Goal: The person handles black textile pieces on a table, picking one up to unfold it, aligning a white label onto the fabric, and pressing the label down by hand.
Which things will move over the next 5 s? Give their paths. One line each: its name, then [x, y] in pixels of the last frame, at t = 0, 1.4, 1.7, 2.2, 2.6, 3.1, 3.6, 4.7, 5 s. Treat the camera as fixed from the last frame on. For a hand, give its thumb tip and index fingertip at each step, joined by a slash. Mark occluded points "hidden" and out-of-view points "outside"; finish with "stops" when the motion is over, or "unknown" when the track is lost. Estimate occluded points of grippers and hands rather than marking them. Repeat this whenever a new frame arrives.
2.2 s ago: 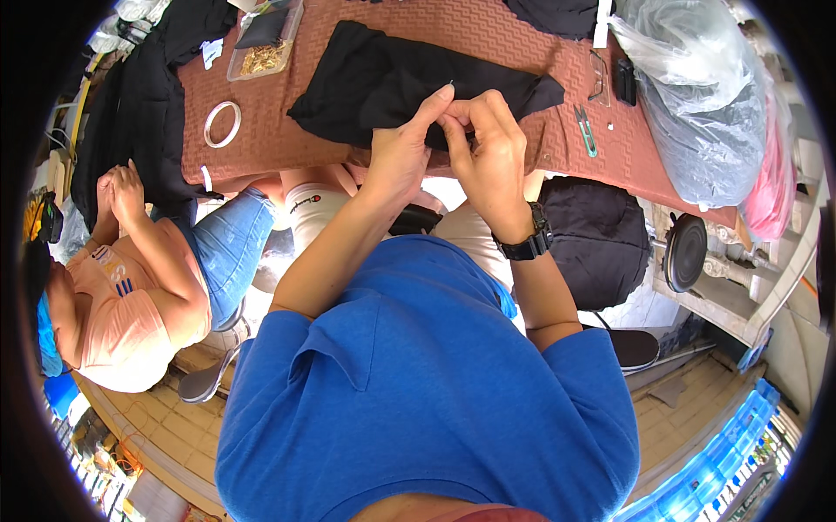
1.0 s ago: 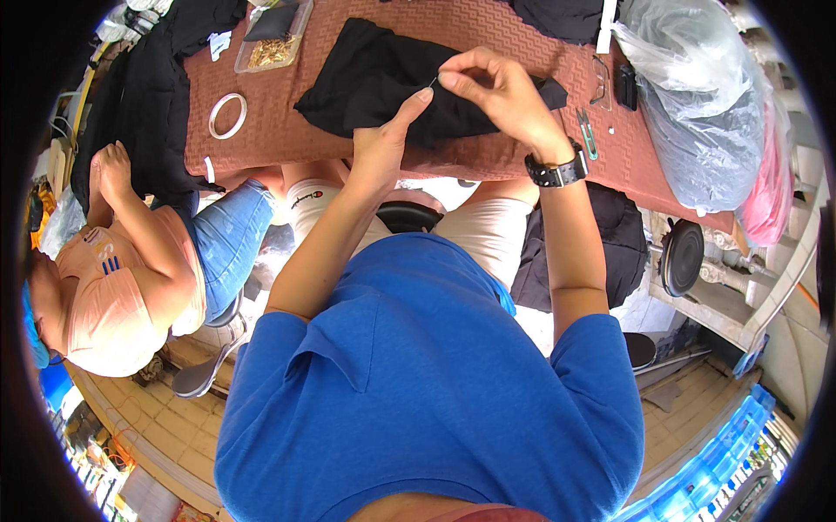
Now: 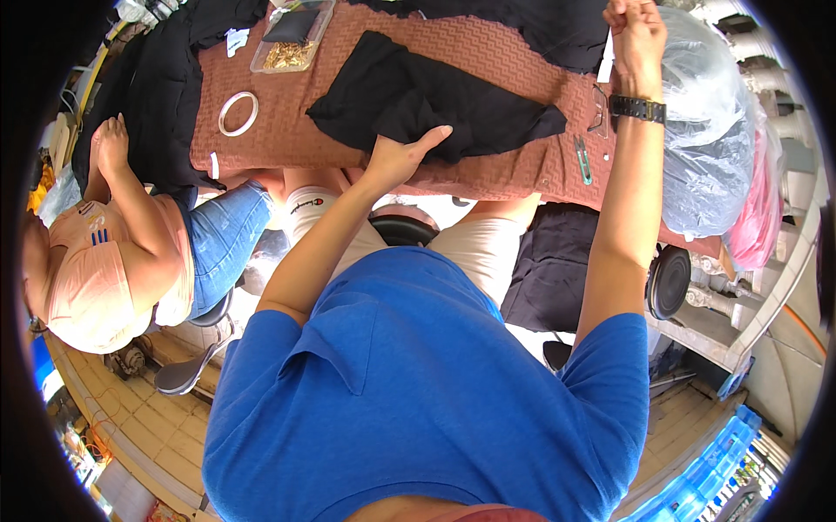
black fabric piece: [418, 97] [443, 98] [436, 93] stops
green thread snips: [583, 159] [579, 151] [590, 137] [413, 158] [412, 146] [415, 142] [418, 144] [422, 142] [425, 149]
sewing needle with thread: hidden hidden hidden [404, 134] [403, 127] [406, 124] [407, 122] [411, 123] [416, 120]
left hand: [447, 130]/[439, 123] [430, 108]/[417, 109] [416, 111]/[412, 115] [396, 120]/[398, 124] [398, 121]/[398, 125] [402, 123]/[401, 124] [404, 121]/[403, 122] stops
right hand: outside/[630, 0] [578, 162]/[593, 157] [580, 141]/[580, 154] [417, 145]/[395, 164] [419, 132]/[396, 154] [419, 130]/[401, 150] [421, 124]/[403, 147] [423, 119]/[408, 142] [419, 126]/[405, 149]

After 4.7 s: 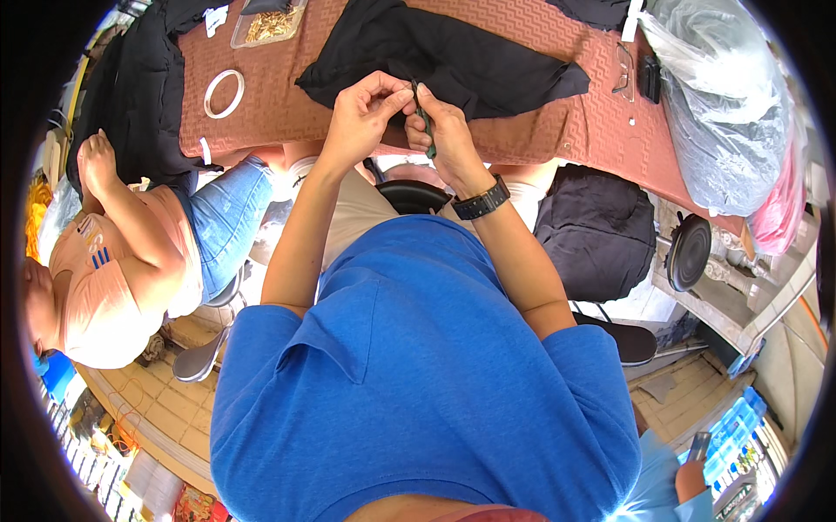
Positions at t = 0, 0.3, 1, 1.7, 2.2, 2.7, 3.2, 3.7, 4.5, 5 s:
green thread snips: [423, 115] [426, 124] [619, 126] stops
sewing needle with thread: [411, 90] [416, 87] [455, 75] [542, 63] [494, 73] [413, 92] [416, 83] [419, 72] [425, 78] [428, 88]
left hand: [409, 92]/[410, 94] [407, 86]/[409, 89] [441, 68]/[442, 73] [308, 69]/[325, 79] [360, 101]/[374, 80] [399, 113]/[419, 73] [403, 95]/[407, 75] [391, 80]/[393, 71] [407, 82]/[406, 68] [422, 98]/[424, 96]
right hand: [425, 85]/[409, 112] [420, 93]/[406, 120] [463, 93]/[474, 51] [540, 58]/[530, 57] [506, 63]/[508, 60] [422, 100]/[411, 86] [425, 92]/[418, 80] [438, 79]/[435, 74] [431, 90]/[433, 83] [436, 94]/[436, 90]

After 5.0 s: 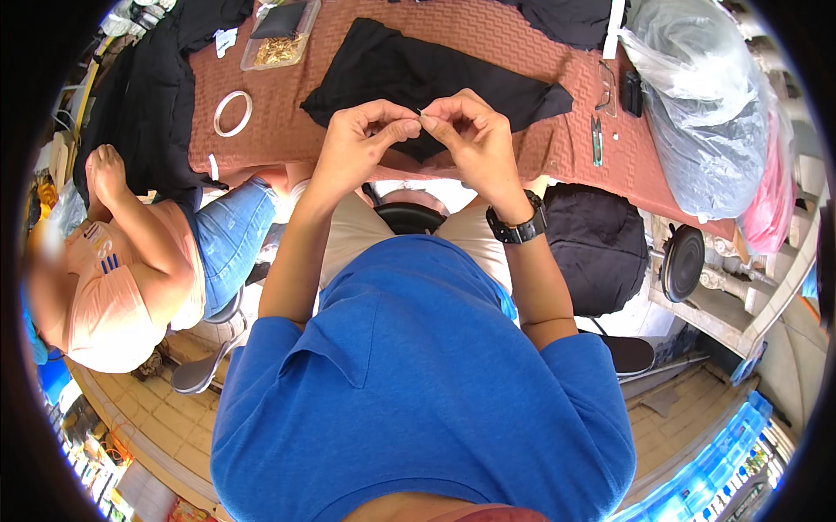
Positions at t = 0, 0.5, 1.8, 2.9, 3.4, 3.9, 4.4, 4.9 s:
sewing needle with thread: [419, 115] [426, 114] [433, 113] [563, 95] [603, 119] hidden hidden hidden
left hand: [414, 124]/[416, 123] [415, 124]/[411, 121] [426, 118]/[427, 118] [353, 128]/[350, 127] [399, 201]/[403, 186] [391, 177]/[396, 162] [395, 179]/[401, 166] [467, 194]/[475, 182]
right hand: [427, 120]/[427, 116] [431, 120]/[433, 116] [437, 121]/[438, 120] [605, 86]/[601, 82] [617, 115]/[615, 114] [575, 85]/[587, 84] [581, 80]/[579, 78] [581, 79]/[580, 76]

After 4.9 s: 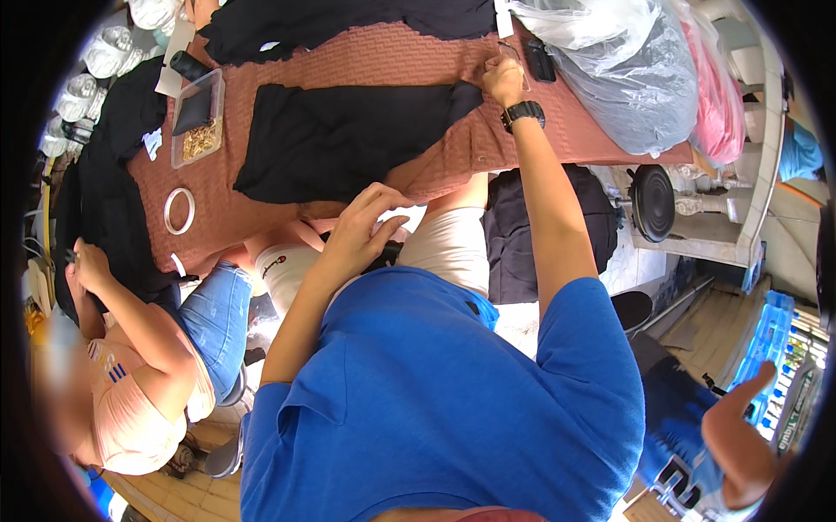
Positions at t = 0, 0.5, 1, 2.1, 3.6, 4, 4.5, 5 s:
black fabric piece: [346, 138] [346, 138] [346, 138] [351, 123] [318, 16] [343, 14] [359, 15] [347, 11]
left hand: [405, 220]/[409, 206] [387, 228]/[392, 215] [444, 213]/[446, 182] [268, 108]/[289, 106] unknown
right hand: [488, 67]/[486, 65] [488, 68]/[498, 61] [483, 57]/[494, 47] [410, 58]/[401, 49] outside outside outside outside

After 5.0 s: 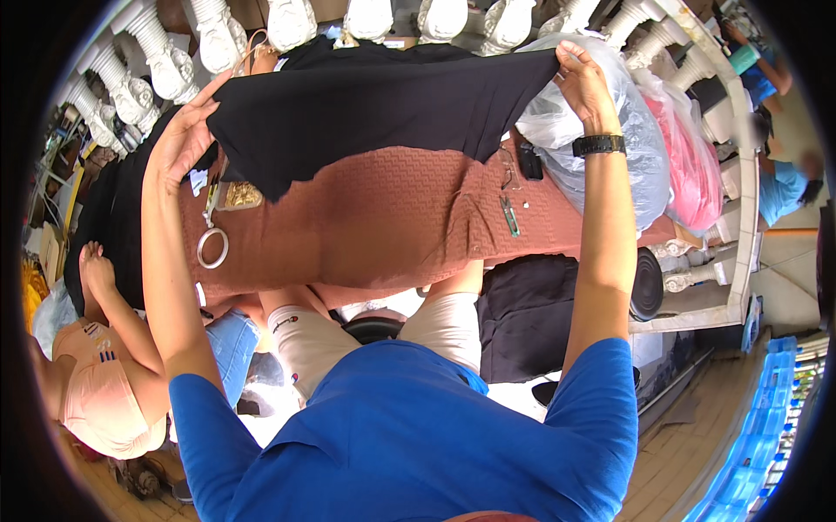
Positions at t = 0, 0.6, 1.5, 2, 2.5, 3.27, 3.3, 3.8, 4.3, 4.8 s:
black fabric piece: [379, 111] [373, 109] [377, 161] [368, 224] [364, 215] stops
small white label: hidden hidden hidden [433, 222] [432, 224] [429, 228] [429, 228] [428, 230] [429, 228] [381, 203]
left hand: [215, 99]/[237, 75] [211, 96]/[214, 79] [211, 219]/[211, 204] [253, 301]/[254, 291] [419, 225]/[421, 218] [425, 236]/[424, 215] [425, 235]/[424, 215] [423, 240]/[422, 228] [424, 240]/[423, 228] [373, 230]/[368, 225]
right hand: [559, 50]/[558, 42] [544, 55]/[539, 44] [543, 154]/[541, 143] [493, 262]/[500, 253] [438, 217]/[434, 210] [436, 224]/[437, 221] [435, 225]/[438, 222] [435, 225]/[432, 223] [439, 223]/[436, 221] [384, 199]/[385, 198]

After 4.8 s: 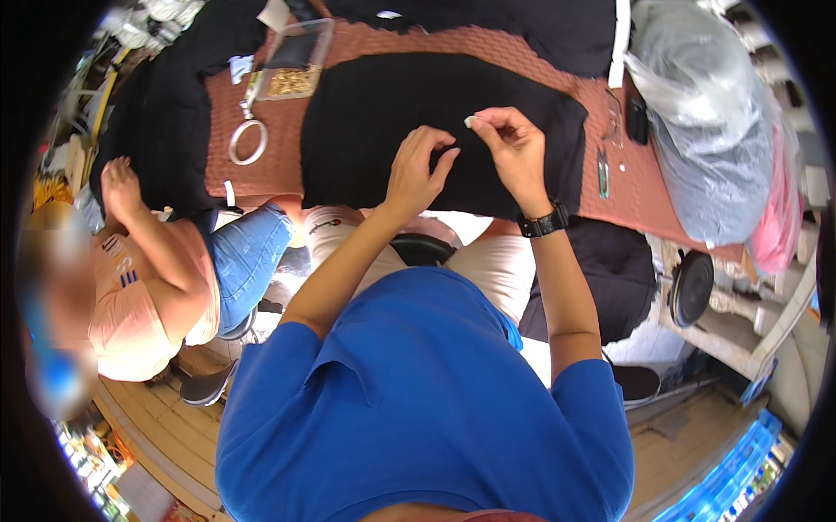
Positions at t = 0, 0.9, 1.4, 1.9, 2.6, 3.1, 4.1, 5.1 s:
black fabric piece: [431, 117] [431, 117] [431, 117] [453, 141] [349, 127] [377, 104] [551, 27] [548, 12]
left hand: [454, 151]/[449, 144] [352, 136]/[346, 131] [335, 138]/[328, 129] [440, 186]/[443, 175] [343, 130]/[364, 118] [312, 130]/[337, 118] outside outside
right hand: [476, 121]/[477, 119] [327, 49]/[353, 36] [524, 137]/[542, 130] [563, 146]/[566, 148] [274, 294]/[269, 280] [534, 12]/[480, 6] unknown

